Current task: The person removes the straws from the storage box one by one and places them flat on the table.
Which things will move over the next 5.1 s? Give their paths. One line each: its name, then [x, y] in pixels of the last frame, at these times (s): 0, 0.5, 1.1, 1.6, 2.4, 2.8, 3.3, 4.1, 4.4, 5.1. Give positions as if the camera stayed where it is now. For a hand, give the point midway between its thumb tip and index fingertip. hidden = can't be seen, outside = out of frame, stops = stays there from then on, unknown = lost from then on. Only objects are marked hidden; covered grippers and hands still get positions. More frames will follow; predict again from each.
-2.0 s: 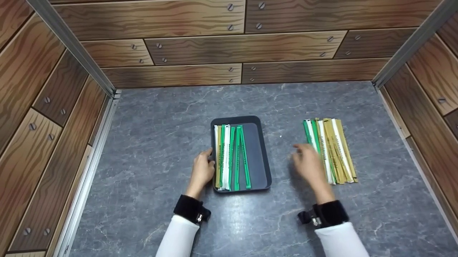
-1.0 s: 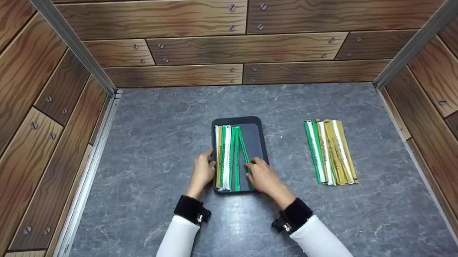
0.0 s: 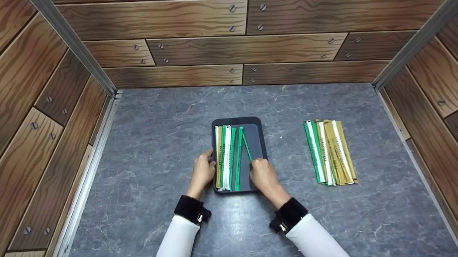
green wrapped straw: [250, 157] [255, 147] [270, 138] [302, 134] [323, 150] stops
green wrapped straw: [239, 158] [239, 158] [239, 158] [239, 158] [239, 158] [239, 158] [247, 158] [250, 158] [252, 159] [248, 154]
right hand: [260, 171] [263, 159] [279, 149] [307, 147] [326, 155] [275, 158] [249, 170] [253, 169] [257, 166] [259, 163]

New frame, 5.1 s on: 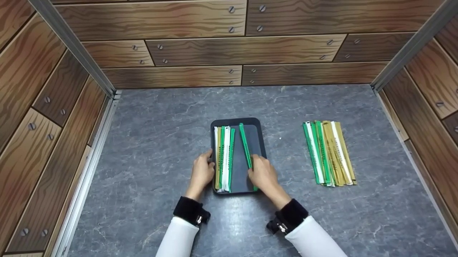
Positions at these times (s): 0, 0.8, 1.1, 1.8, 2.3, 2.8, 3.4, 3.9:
green wrapped straw: [248, 155] [307, 139] [322, 143] [325, 152] stops
green wrapped straw: [221, 158] [221, 158] [221, 158] [221, 158] [221, 158] [221, 158] [240, 149] [245, 148]
yellow wrapped straw: [218, 158] [218, 158] [218, 158] [218, 158] [218, 158] [218, 158] [238, 152] [244, 152]
green wrapped straw: [231, 159] [231, 159] [231, 159] [231, 159] [231, 159] [231, 159] [248, 159] [248, 160]
right hand: [258, 164] [316, 153] [330, 155] [294, 154] [239, 172] [226, 175] [244, 169] [250, 165]

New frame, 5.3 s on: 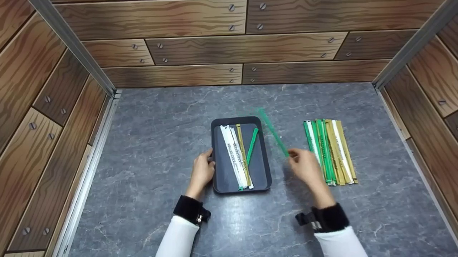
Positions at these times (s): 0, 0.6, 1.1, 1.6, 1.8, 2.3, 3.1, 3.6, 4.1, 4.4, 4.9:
green wrapped straw: [278, 139] [330, 142] [330, 151] stops
yellow wrapped straw: [243, 155] [243, 155] [243, 155] [243, 155] [243, 155] [246, 153] [291, 140] [325, 147] [321, 150] stops
right hand: [293, 157] [341, 161] [331, 157] [263, 165] [253, 167] [256, 166] [303, 160] [333, 164] [332, 163] [321, 160] [262, 167]

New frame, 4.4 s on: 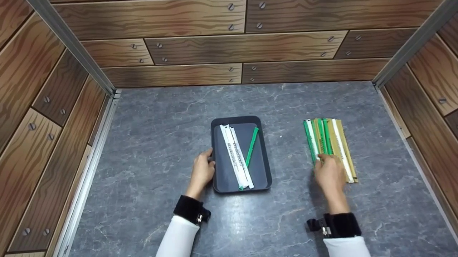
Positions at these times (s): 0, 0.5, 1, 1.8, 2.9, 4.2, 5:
white wrapped straw: [241, 157] [241, 157] [241, 157] [263, 145] [336, 143] [327, 150] [327, 150]
right hand: [321, 159] [262, 167] [252, 171] [277, 163] [343, 162] [247, 169] [247, 167]

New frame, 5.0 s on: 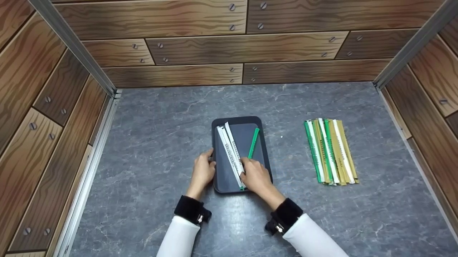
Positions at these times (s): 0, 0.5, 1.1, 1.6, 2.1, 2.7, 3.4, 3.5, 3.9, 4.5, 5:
white wrapped straw: [236, 152] [245, 145] [298, 133] [318, 143] [315, 148] [315, 148] [315, 148] [315, 148] [315, 148] [315, 148] hidden
white wrapped straw: [233, 157] [233, 157] [233, 157] [233, 157] [233, 157] [233, 157] [233, 156] [234, 156] [239, 150] [294, 137] [316, 147]
right hand: [247, 168] [259, 164] [309, 155] [327, 159] [312, 157] [251, 168] [246, 171] [246, 170] [252, 166] [301, 159] [323, 165]

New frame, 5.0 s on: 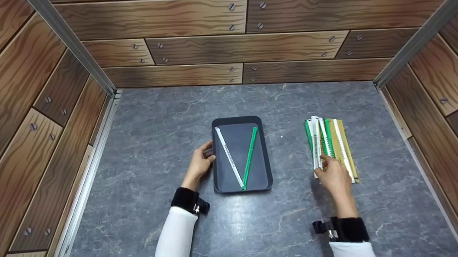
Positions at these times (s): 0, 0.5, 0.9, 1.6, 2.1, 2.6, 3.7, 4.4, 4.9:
white wrapped straw: [230, 157] [230, 157] [230, 157] [230, 157] [229, 157] [232, 155] [324, 131] [330, 147] [333, 145]
right hand: [324, 164] [321, 163] [318, 162] [254, 171] [239, 175] [243, 173] [332, 153] [342, 160] [325, 155]

